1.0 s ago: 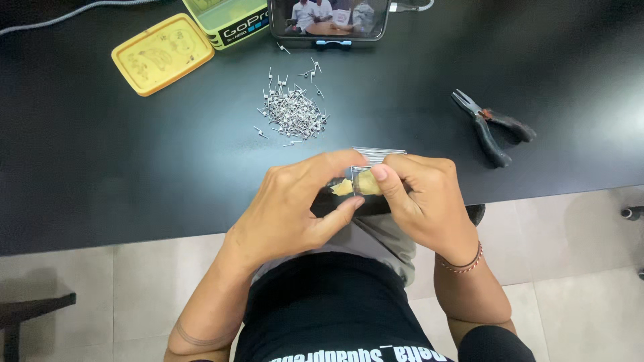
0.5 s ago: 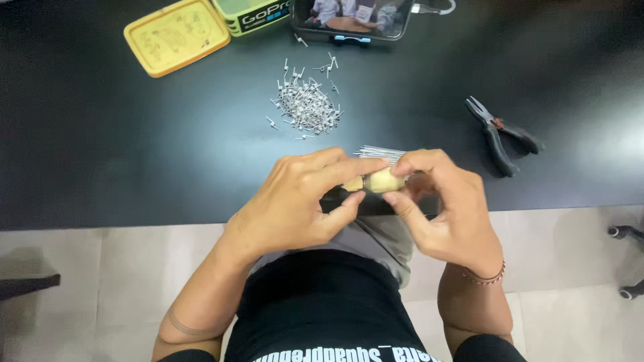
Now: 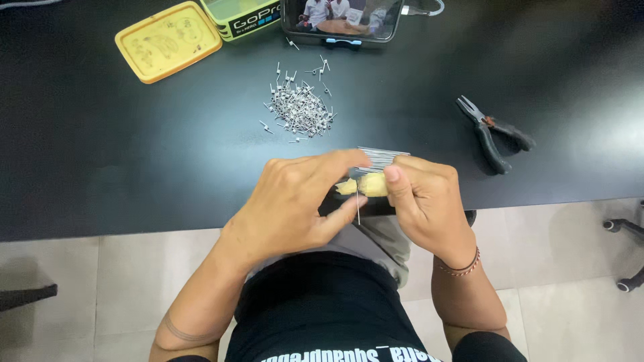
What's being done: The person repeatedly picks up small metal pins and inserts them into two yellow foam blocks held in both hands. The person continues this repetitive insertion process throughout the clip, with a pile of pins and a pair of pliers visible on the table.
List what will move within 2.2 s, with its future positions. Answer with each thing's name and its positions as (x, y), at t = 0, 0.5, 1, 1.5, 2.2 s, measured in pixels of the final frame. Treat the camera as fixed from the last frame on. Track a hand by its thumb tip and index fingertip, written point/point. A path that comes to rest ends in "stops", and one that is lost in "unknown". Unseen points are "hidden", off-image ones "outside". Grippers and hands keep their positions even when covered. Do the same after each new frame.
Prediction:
thin metal pin: (358, 204) (357, 173) (362, 197) (360, 185) (360, 181)
left hand: (359, 195)/(366, 164) (351, 197)/(342, 174) (353, 193)/(346, 179) (348, 189)/(347, 173) (348, 199)/(340, 179)
right hand: (392, 168)/(403, 205) (385, 182)/(385, 180) (381, 187)/(385, 177) (381, 178)/(384, 172) (384, 193)/(387, 169)

